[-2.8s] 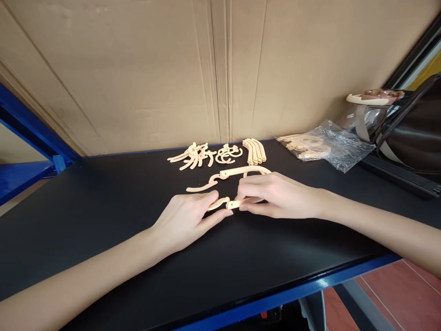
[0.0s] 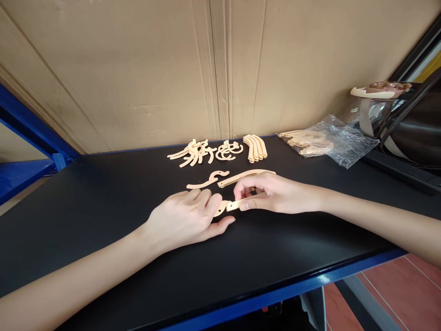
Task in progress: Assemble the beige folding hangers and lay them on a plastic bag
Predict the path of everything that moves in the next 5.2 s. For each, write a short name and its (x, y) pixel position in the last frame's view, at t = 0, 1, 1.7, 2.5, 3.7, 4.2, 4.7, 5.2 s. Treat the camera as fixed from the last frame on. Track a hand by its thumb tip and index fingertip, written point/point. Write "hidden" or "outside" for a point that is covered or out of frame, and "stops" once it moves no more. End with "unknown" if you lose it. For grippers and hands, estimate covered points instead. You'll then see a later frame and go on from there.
beige folding hanger: (249, 178) (254, 176) (239, 190) (229, 186) (240, 210) (218, 213) (216, 219) (195, 189)
beige hanger end piece: (220, 209) (204, 165) (233, 185) (205, 173) hidden hidden hidden hidden
beige hanger end piece: (207, 181) (207, 181) (207, 181) (207, 181) (217, 181) (236, 185) (248, 189) (239, 178)
left hand: (230, 213)/(207, 212) (205, 180)/(212, 183) (225, 204)/(230, 187) (209, 185)/(223, 188) (215, 217)/(230, 218) (209, 187)/(208, 182) (224, 202)/(231, 182) (225, 200)/(228, 195)
right hand: (238, 210)/(243, 210) (254, 187)/(262, 178) (246, 198)/(247, 184) (248, 193)/(248, 191) (243, 185)/(232, 180) (249, 199)/(245, 198) (245, 197)/(249, 193) (240, 180)/(248, 187)

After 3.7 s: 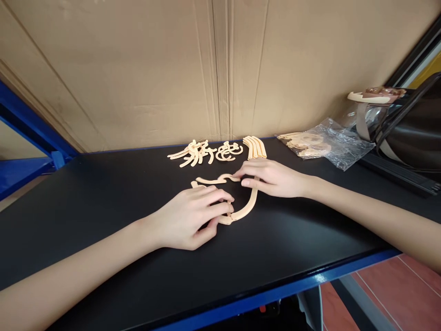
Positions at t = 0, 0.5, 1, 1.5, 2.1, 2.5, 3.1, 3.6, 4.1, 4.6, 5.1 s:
beige folding hanger: (240, 210) (218, 212) (218, 217) (197, 188) (197, 188) (196, 189) (194, 189) (193, 190) (194, 192) (209, 200) (215, 203)
beige hanger end piece: (218, 180) (236, 185) (248, 189) (240, 177) (243, 178) (246, 180) (246, 181) (245, 184) (248, 194) (239, 183) (225, 193)
left hand: (215, 216)/(230, 217) (209, 187)/(208, 182) (225, 202)/(231, 182) (225, 199)/(228, 195) (223, 197)/(228, 197) (225, 196)/(228, 200) (224, 196)/(225, 203) (226, 199)/(225, 207) (227, 205)/(228, 211) (199, 180)/(204, 175) (202, 183)/(206, 179)
right hand: (243, 184)/(232, 180) (249, 199)/(244, 198) (245, 197)/(249, 193) (240, 180)/(248, 187) (242, 179)/(244, 191) (237, 189)/(250, 190) (237, 191)/(255, 188) (237, 191)/(252, 195) (239, 198)/(253, 191) (246, 193)/(241, 194) (241, 201)/(240, 207)

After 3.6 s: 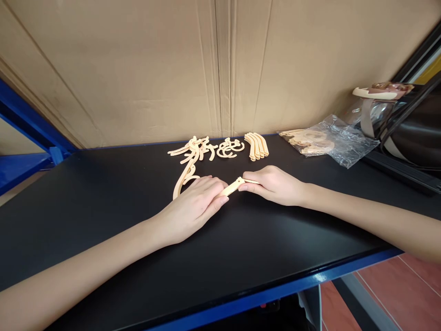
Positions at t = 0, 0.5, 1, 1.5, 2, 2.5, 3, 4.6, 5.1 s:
beige folding hanger: (194, 187) (196, 188) (211, 197) (217, 201) (224, 194) (236, 196) (225, 194) (180, 181) (180, 181)
beige hanger end piece: (249, 181) (252, 192) (242, 179) (227, 190) hidden hidden hidden hidden hidden
left hand: (228, 197)/(227, 205) (229, 203)/(230, 209) (200, 177)/(205, 172) (203, 180)/(207, 176) (197, 183)/(213, 173) (218, 204)/(229, 178) (219, 206)/(226, 178) unknown
right hand: (240, 188)/(255, 193) (242, 196)/(255, 189) (249, 191)/(243, 192) (243, 199)/(242, 205) (258, 175)/(239, 182) (243, 181)/(239, 181) (250, 169)/(239, 173) (247, 166)/(241, 166) (267, 150)/(255, 153)

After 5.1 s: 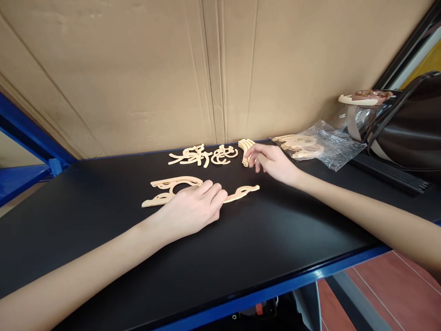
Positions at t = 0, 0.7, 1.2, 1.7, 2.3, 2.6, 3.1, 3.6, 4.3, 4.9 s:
beige hanger end piece: (238, 195) (239, 210) (240, 202) (234, 189) (229, 192) stops
beige hanger end piece: (236, 191) (234, 203) (237, 193) (231, 182) (228, 186) stops
beige hanger arm: hidden (259, 150) (260, 148) (263, 152) (264, 150) (263, 149) (280, 156) (277, 169) (270, 181) (268, 189)
beige hanger arm: hidden (263, 150) (264, 148) (266, 152) (267, 149) (267, 148) (282, 155) (280, 168) (271, 177) (271, 177)
beige hanger hook: hidden hidden hidden hidden hidden hidden (221, 158) (226, 161) (252, 141) (263, 135)
left hand: (216, 200)/(212, 205) (227, 215)/(220, 210) (229, 213)/(240, 206) (228, 195)/(225, 199) (265, 186)/(262, 179) (234, 161)/(233, 160) (228, 165)/(224, 160) (229, 164)/(222, 166) (255, 162)/(252, 162) (305, 233)/(294, 200)
right hand: (256, 158)/(246, 160) (258, 154)/(263, 150) (261, 155)/(265, 149) (263, 151)/(264, 153) (259, 153)/(261, 146) (259, 148)/(261, 148) (273, 154)/(281, 158) (271, 165)/(277, 165) (251, 141)/(249, 159) (260, 129)/(263, 143)

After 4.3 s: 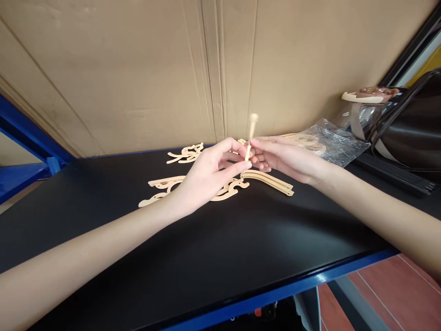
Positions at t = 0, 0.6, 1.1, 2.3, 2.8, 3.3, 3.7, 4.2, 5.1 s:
beige hanger arm: (269, 182) (267, 190) (248, 203) (218, 204) (216, 200) (226, 200) (228, 211) (228, 210) (203, 213)
beige hanger hook: (250, 140) (262, 134) (248, 148) (251, 184) (231, 166) (233, 164) (230, 177) (231, 172) (215, 163)
left hand: (253, 162)/(249, 162) (305, 238)/(294, 202) (242, 216)/(246, 214) (228, 208)/(211, 217) (224, 199)/(217, 211) (226, 204)/(221, 211) (234, 214)/(229, 218) (229, 213)/(226, 215) (224, 183)/(219, 202)
right hand: (249, 140)/(247, 159) (259, 127)/(262, 142) (245, 164)/(244, 161) (238, 179)/(230, 182) (230, 189)/(222, 190) (235, 177)/(226, 173) (234, 191)/(226, 189) (233, 191)/(235, 188) (249, 173)/(257, 176)

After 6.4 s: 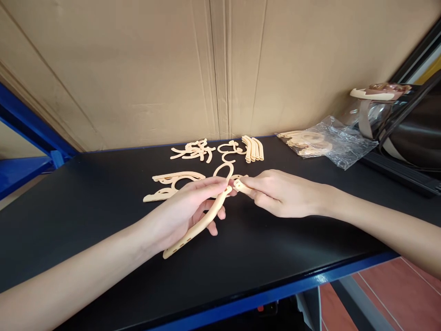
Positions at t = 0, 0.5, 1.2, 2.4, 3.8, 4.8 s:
beige hanger arm: (200, 225) (199, 226) (201, 222) (188, 209) (261, 196) (249, 188)
beige hanger arm: (245, 188) (245, 194) (239, 200) (238, 158) (254, 168) (256, 154)
left hand: (230, 182)/(238, 193) (232, 183)/(242, 188) (236, 189)/(236, 196) (232, 200)/(230, 200) (217, 202)/(236, 187) (226, 194)/(221, 204)
right hand: (247, 194)/(252, 201) (248, 201)/(247, 205) (243, 206)/(243, 208) (236, 182)/(247, 165) (270, 197)/(275, 200) (257, 190)/(262, 193)

